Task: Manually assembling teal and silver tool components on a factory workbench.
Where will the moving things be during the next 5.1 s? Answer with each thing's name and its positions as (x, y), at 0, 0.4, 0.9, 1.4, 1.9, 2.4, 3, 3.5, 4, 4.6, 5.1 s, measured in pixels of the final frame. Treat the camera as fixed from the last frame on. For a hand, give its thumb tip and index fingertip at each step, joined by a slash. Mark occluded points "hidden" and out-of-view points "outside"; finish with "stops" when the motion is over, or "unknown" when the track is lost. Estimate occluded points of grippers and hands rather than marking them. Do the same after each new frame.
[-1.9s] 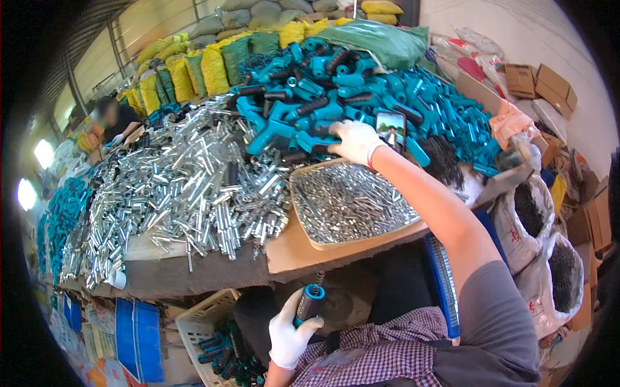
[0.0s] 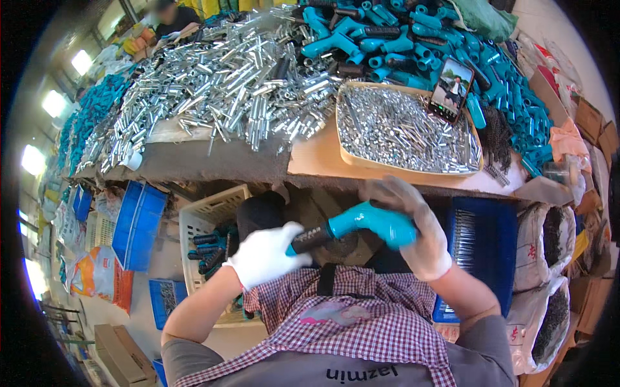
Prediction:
teal tool body with black grip and steel barrel: (312, 238) (319, 278) (310, 256) (296, 238) (316, 245) (332, 237) (332, 242) (340, 240) (349, 240) (357, 251) (359, 250)
teal pistol-grip handle: (380, 223) (387, 258) (348, 248) (328, 213) (360, 276) (356, 271) (361, 279) (370, 274) (424, 237) (423, 245) (429, 241)
narrow silver nozzle tube: hidden hidden hidden hidden hidden hidden hidden (203, 143) (288, 226) (302, 238) (300, 239)
left hand: (309, 259)/(299, 235) (307, 291)/(308, 268) (305, 269)/(300, 253) (309, 253)/(299, 241) (271, 163)/(272, 160) (213, 120)/(216, 101) (210, 120)/(214, 108) (216, 147)/(213, 142) (296, 226)/(292, 218) (300, 256)/(305, 232) (299, 249)/(311, 234)
right hand: (418, 206)/(386, 185) (404, 209)/(377, 199) (367, 254)/(350, 235) (346, 265)/(340, 249) (312, 263)/(310, 254) (324, 254)/(323, 244) (322, 259)/(322, 248) (331, 250)/(322, 220) (343, 251)/(332, 223) (339, 261)/(342, 242) (342, 261)/(347, 240)

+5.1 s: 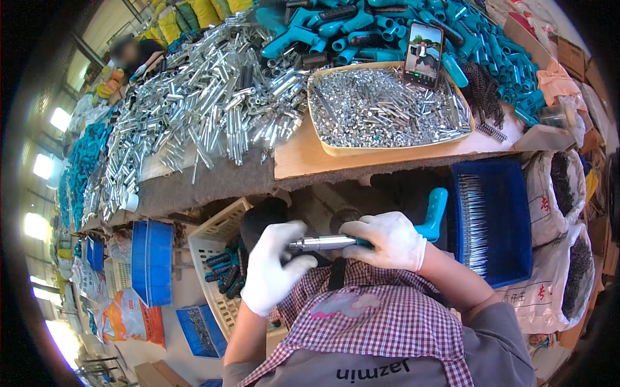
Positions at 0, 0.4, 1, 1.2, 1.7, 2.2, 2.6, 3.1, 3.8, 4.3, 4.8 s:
teal tool body with black grip and steel barrel: (363, 242) (363, 240) (331, 227) (352, 224) (350, 234) (332, 230) (312, 225) (276, 216) (233, 272) hidden hidden
teal pistol-grip handle: (433, 218) (435, 212) (300, 250) (338, 236) (338, 239) (348, 231) (314, 231) (250, 229) (244, 252) hidden hidden
narrow silver nozzle tube: (299, 245) (308, 245) (353, 206) hidden hidden hidden hidden (296, 208) hidden hidden hidden
left hand: (302, 255)/(309, 238) (307, 253)/(312, 244) (304, 273)/(298, 232) (338, 256)/(336, 222) (341, 250)/(333, 228) (355, 239)/(341, 229) (356, 237)/(346, 230) (260, 248)/(242, 222) (259, 247)/(248, 238) (189, 260)/(218, 183) (180, 202)/(190, 167)
right hand: (347, 257)/(349, 234) (350, 255)/(351, 232) (357, 197)/(349, 198) (353, 204)/(350, 205) (352, 221)/(352, 220) (342, 220)/(339, 211) (340, 219)/(345, 214) (391, 191)/(382, 192) (377, 214)/(372, 216) (282, 282)/(270, 255) (277, 280)/(289, 274)

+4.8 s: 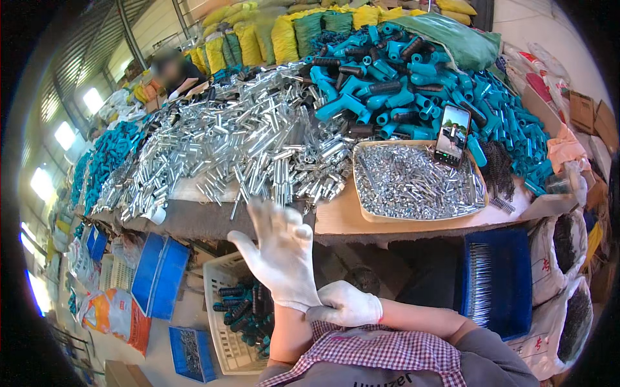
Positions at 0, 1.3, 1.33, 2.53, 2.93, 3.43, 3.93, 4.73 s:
slotted silver inner cylinder: hidden (329, 246) (330, 254) (325, 270) (344, 263) (375, 283) (396, 292) (380, 285)
wide silver barrel sleeve: hidden (369, 238) (369, 245) (289, 263) (302, 262) (342, 269) (383, 293) (360, 293)
dark coil spring: hidden hidden hidden (365, 129) (376, 265) (394, 287) (394, 283) (393, 278)
left hand: (230, 233)/(253, 207) (301, 251)/(308, 245) (304, 255)/(311, 248) (295, 262)/(285, 244) (296, 262)/(281, 237) (343, 262)/(332, 245) (380, 303)/(393, 283) (366, 296)/(365, 282)
right hand: (307, 319)/(315, 316) (372, 249)/(371, 230) (372, 254)/(369, 236) (365, 134)/(368, 127) (393, 266)/(388, 255) (406, 283)/(393, 282) (410, 280)/(396, 293) (469, 321)/(468, 317)

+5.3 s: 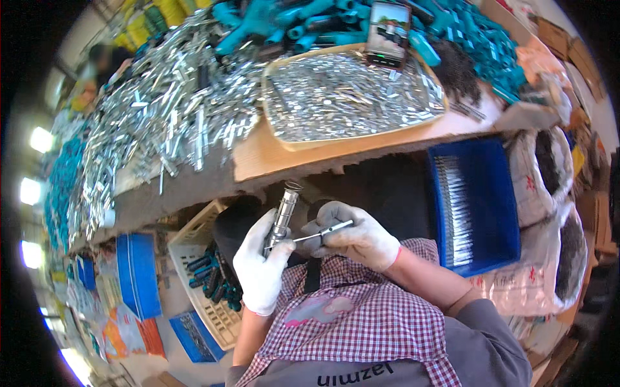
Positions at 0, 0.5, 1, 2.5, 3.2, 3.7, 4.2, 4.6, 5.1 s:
slotted silver inner cylinder: (288, 204) (276, 217) (293, 244) (317, 242) (316, 233) (314, 229) (324, 236) (291, 224) (308, 248)
wide silver barrel sleeve: (275, 238) (262, 248) (267, 268) (295, 257) (290, 253) (288, 249) (300, 256) (272, 248) (290, 261)
dark coil spring: (294, 185) (284, 199) (306, 233) hidden hidden hidden hidden hidden hidden
thin steel piston rod: (325, 231) (305, 235) (338, 213) (327, 234) (328, 221) (326, 218) (336, 224) (301, 211) hidden
slotted teal plastic sleeve: hidden hidden hidden hidden hidden (332, 23) (325, 60) (320, 111) (340, 223)
left hand: (292, 240)/(271, 213) (272, 248)/(261, 224) (285, 271)/(274, 249) (313, 260)/(305, 240) (305, 257)/(298, 238) (303, 254)/(295, 232) (316, 262)/(307, 238) (288, 254)/(279, 230) (306, 266)/(303, 242)
right hand: (330, 236)/(317, 220) (310, 242)/(307, 231) (347, 220)/(346, 207) (327, 222)/(308, 235) (336, 42)/(332, 40) (329, 11)/(326, 6) (327, 71)/(318, 52) (342, 118)/(326, 99) (350, 229)/(342, 212)

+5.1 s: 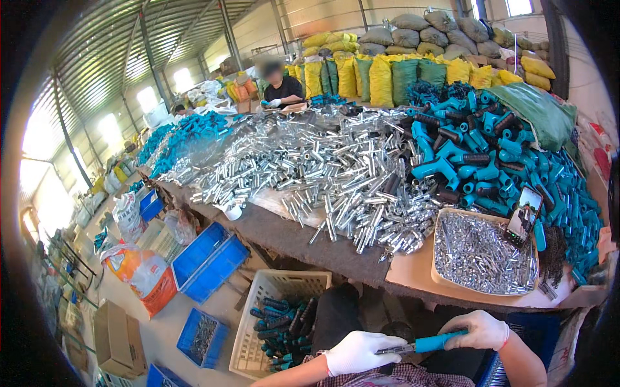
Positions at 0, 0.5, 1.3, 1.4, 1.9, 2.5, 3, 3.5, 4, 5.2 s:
slotted teal plastic sleeve: (439, 342) (423, 354) (419, 357) (414, 359) (412, 342) (408, 345) (408, 343) (404, 342) (393, 342) (399, 341)
left hand: (398, 360)/(404, 343) (400, 367)/(407, 344) (410, 373)/(414, 347) (413, 373)/(418, 346) (405, 359)/(409, 332) (400, 360)/(404, 335) (399, 358)/(403, 334) (396, 359)/(398, 334) (383, 361)/(384, 336) (395, 353)/(399, 333)
right hand: (445, 347)/(442, 335) (426, 360)/(424, 348) (427, 359)/(420, 345) (422, 359)/(415, 343) (478, 257)/(485, 251) (481, 251)/(486, 249) (482, 255)/(485, 250) (487, 255)/(490, 252) (490, 250)/(491, 248) (417, 343)/(418, 338)

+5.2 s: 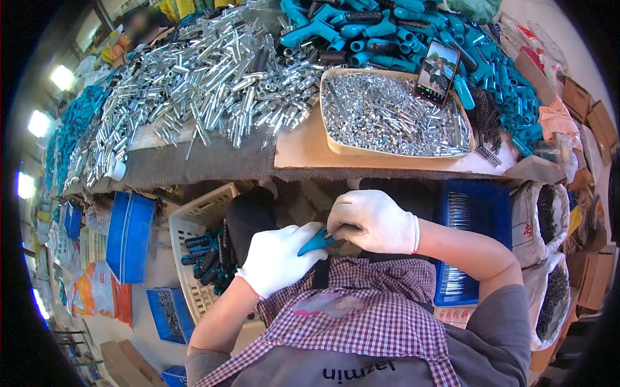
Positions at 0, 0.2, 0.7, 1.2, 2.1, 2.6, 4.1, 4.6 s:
slotted teal plastic sleeve: (320, 241) (319, 240) (326, 247) (323, 247) (346, 255) (339, 245) (326, 236) (324, 239)
left hand: (321, 257)/(316, 232) (321, 256)/(315, 231) (327, 260)/(322, 233) (323, 262)/(316, 236) (338, 274)/(334, 246) (336, 266)/(336, 235) (327, 249)/(321, 199) (329, 253)/(317, 202)
right hand: (341, 240)/(338, 233) (344, 236)/(342, 230) (344, 239)/(341, 231) (339, 236)/(339, 229) (343, 255)/(347, 259) (340, 255)/(346, 250) (331, 234)/(330, 218) (345, 241)/(334, 220)

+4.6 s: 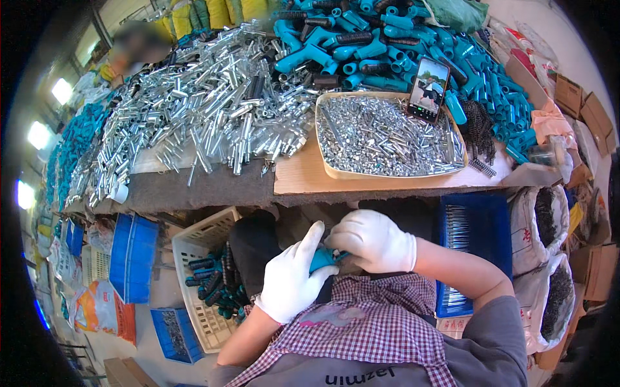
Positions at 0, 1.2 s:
small steel pin: (338, 253) (326, 247)
left hand: (330, 272)/(317, 224) (319, 268)/(308, 242)
right hand: (345, 259)/(334, 240) (371, 130)/(371, 128)

